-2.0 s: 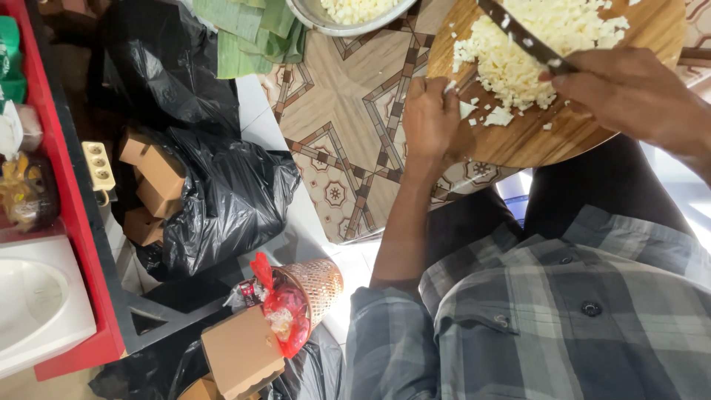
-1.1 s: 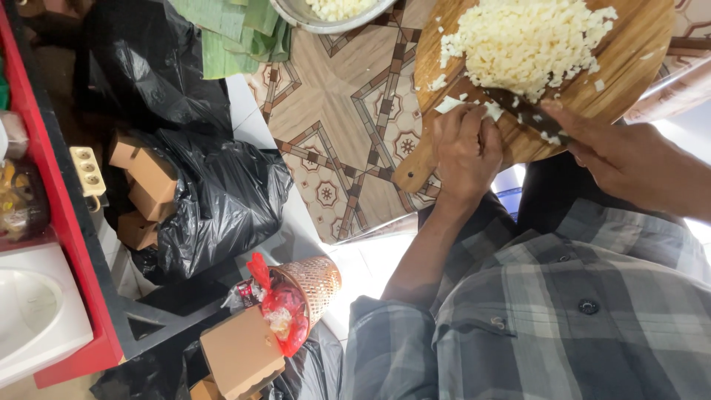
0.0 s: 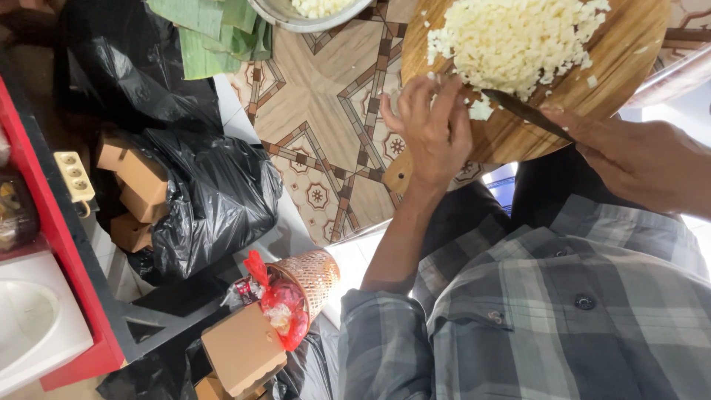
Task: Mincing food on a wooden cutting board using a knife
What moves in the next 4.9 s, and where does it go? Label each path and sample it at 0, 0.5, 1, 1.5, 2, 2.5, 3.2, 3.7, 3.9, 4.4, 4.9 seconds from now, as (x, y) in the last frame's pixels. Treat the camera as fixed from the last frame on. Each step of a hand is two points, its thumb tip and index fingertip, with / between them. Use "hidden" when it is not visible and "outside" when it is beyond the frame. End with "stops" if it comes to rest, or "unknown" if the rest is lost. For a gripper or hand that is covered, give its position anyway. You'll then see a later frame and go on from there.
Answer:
kitchen knife: (535, 118) (523, 128) (522, 130) (542, 129) (531, 125) (531, 121) (519, 127) (507, 139) (527, 112) (530, 109) (519, 116)
thin white cheese slice: (440, 106) (440, 106) (440, 106) (440, 106) (440, 106) (440, 106) (440, 106) (443, 102) (444, 101) (448, 101) (466, 108)
left hand: (455, 100)/(459, 79) (462, 123)/(471, 121) (462, 120)/(466, 115) (478, 120)/(482, 110) (486, 120)/(485, 103) (486, 119)/(486, 108) (478, 120)/(481, 114) (439, 106)/(432, 90) (444, 107)/(439, 86) (443, 112)/(444, 96) (460, 118)/(468, 101)
right hand: (588, 159)/(553, 110) (586, 170)/(537, 123) (586, 166)/(540, 121) (588, 170)/(561, 120) (575, 176)/(546, 118) (574, 173)/(544, 117) (566, 170)/(531, 117) (553, 175)/(520, 123) (567, 150)/(534, 98) (569, 152)/(537, 97) (572, 161)/(530, 108)

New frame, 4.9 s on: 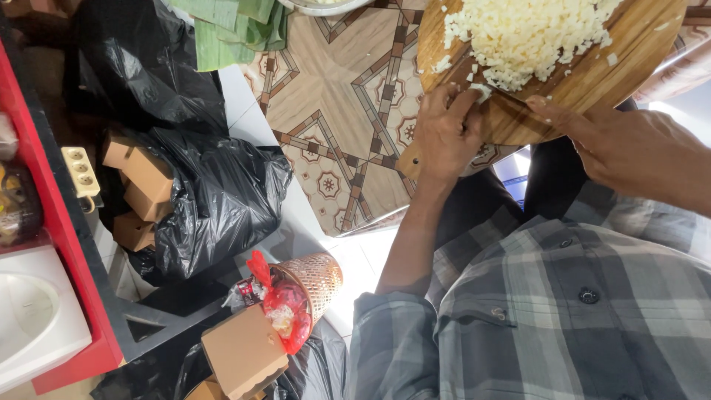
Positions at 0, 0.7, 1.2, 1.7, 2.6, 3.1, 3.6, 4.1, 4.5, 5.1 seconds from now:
kitchen knife: (527, 109) (520, 110) (515, 115) (543, 109) (526, 111) (529, 104) (522, 115) (511, 123) (523, 102) (518, 106)
left hand: (469, 110)/(477, 93) (473, 111)/(475, 99) (471, 109)/(469, 103) (468, 105)/(486, 86) (490, 112)/(488, 90) (489, 103)/(488, 91) (482, 108)/(486, 102) (445, 80)/(449, 56) (454, 80)/(467, 75) (468, 101)/(474, 92)
right hand: (580, 152)/(538, 101) (575, 147)/(529, 99) (569, 148)/(523, 103) (586, 149)/(560, 97) (565, 155)/(537, 97) (566, 149)/(538, 92) (562, 154)/(531, 101) (552, 158)/(522, 103) (563, 144)/(537, 91) (555, 148)/(523, 93)

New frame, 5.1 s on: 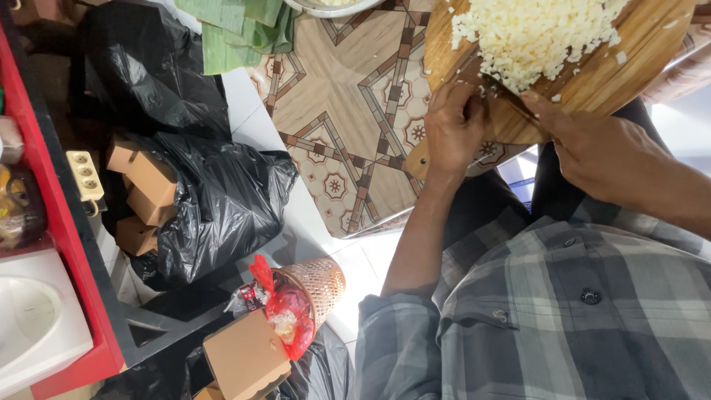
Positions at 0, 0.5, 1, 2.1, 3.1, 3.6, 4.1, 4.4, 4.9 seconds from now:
kitchen knife: (522, 108) (519, 111) (538, 111) (587, 65) (579, 110) (588, 108) (574, 116) (568, 103) (573, 63)
left hand: (473, 103)/(479, 94) (471, 100)/(476, 96) (479, 94)/(483, 74) (521, 87)/(565, 34) (527, 101)/(522, 96) (537, 103)/(534, 100) (535, 110)/(528, 104) (496, 92)/(499, 73) (503, 80)/(548, 30)
right hand: (559, 150)/(527, 95) (555, 148)/(524, 99) (599, 141)/(552, 100) (611, 90)/(604, 45) (625, 153)/(603, 105) (623, 152)/(606, 97) (618, 160)/(593, 109) (606, 143)/(586, 92) (606, 93)/(600, 50)

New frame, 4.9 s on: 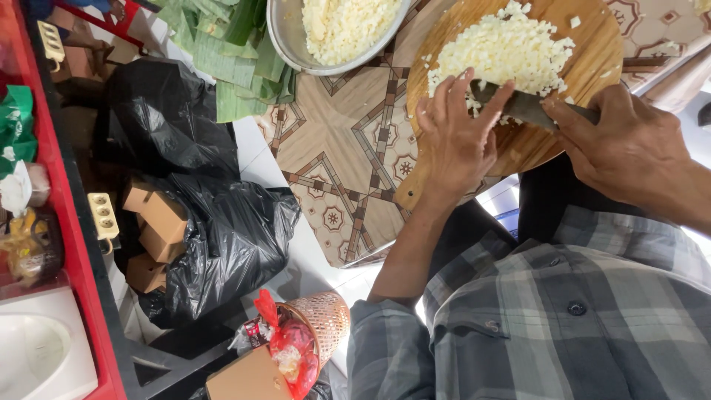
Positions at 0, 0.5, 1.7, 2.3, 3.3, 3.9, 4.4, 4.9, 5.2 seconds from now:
kitchen knife: (533, 109) (554, 101) (541, 107) (511, 142) (526, 140) (500, 154) (496, 154) (507, 149) (524, 137)
pale cheese block: hidden hidden hidden (309, 10) (475, 138) (464, 137) (458, 135) (384, 83) (343, 54)
left hand: (478, 123)/(507, 84) (486, 98)/(482, 52) (327, 27)/(316, 13) outside (453, 152)/(467, 123) (465, 151)/(454, 126) (460, 141)/(451, 126) (385, 64)/(366, 41) (486, 136)/(478, 109)
right hand: (565, 132)/(554, 98) (597, 135)/(588, 98) (583, 136)/(566, 103) (549, 169)/(522, 129) (563, 165)/(538, 127) (535, 198)/(511, 145) (531, 195)/(506, 144) (537, 182)/(522, 138) (555, 171)/(545, 127)

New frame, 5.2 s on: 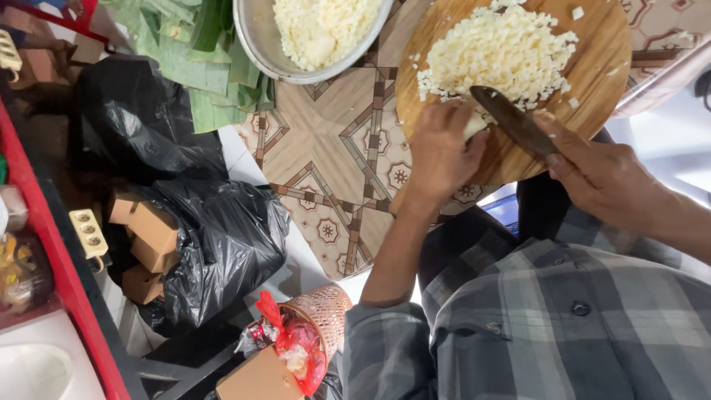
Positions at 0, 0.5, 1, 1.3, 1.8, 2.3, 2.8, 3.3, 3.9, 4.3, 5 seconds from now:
kitchen knife: (522, 129) (493, 165) (506, 136) (502, 145) (512, 140) stops
small pale cheese chunk: (474, 126) (417, 114) (461, 144) (467, 142) (469, 138) (471, 142) stops
left hand: (482, 130)/(471, 101) (425, 114)/(419, 97) (457, 133)/(452, 120) (460, 132)/(454, 119) (465, 129)/(458, 121) stops
right hand: (557, 163)/(546, 118) (538, 197)/(508, 150) (564, 178)/(549, 153) (542, 186)/(513, 130) (550, 183)/(524, 128) (550, 183)/(515, 132) (553, 184)/(513, 133) (551, 176)/(515, 127) (554, 180)/(518, 134) (558, 181)/(514, 137) (555, 174)/(521, 131)

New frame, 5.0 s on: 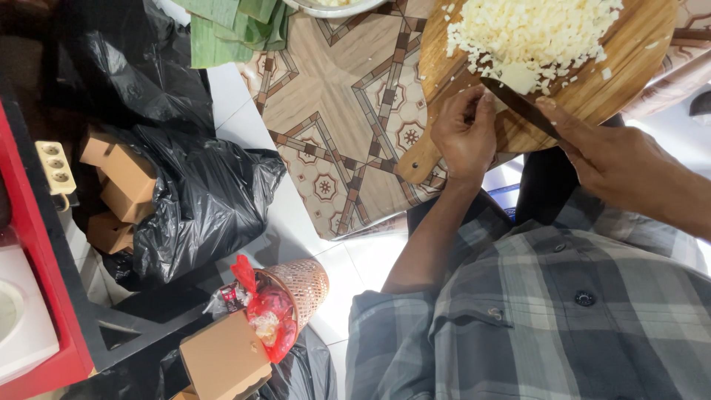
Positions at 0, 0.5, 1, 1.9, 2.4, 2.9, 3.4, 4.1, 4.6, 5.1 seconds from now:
kitchen knife: (531, 113) (527, 115) (527, 119) (545, 110) (570, 100) (556, 115) (529, 126) (536, 118) (529, 116) (524, 115)
small pale cheese chunk: (499, 104) (497, 105) (499, 102) (505, 98) (511, 94) (486, 110) (485, 108) (490, 102) (493, 104) (494, 107)
left hand: (487, 96)/(483, 89) (485, 98)/(481, 93) (488, 98)/(482, 92) (492, 100)/(491, 94) (513, 115)/(505, 75) (486, 115)/(481, 91) (468, 120)/(478, 102) (484, 115)/(480, 94) (487, 114)/(485, 99) (488, 115)/(484, 98)
right hand: (570, 156)/(546, 104) (574, 159)/(544, 109) (568, 159)/(537, 109) (581, 145)/(560, 93) (602, 133)/(585, 81) (595, 151)/(575, 101) (565, 163)/(547, 119) (575, 162)/(549, 109) (574, 162)/(545, 107) (572, 159)/(541, 106)

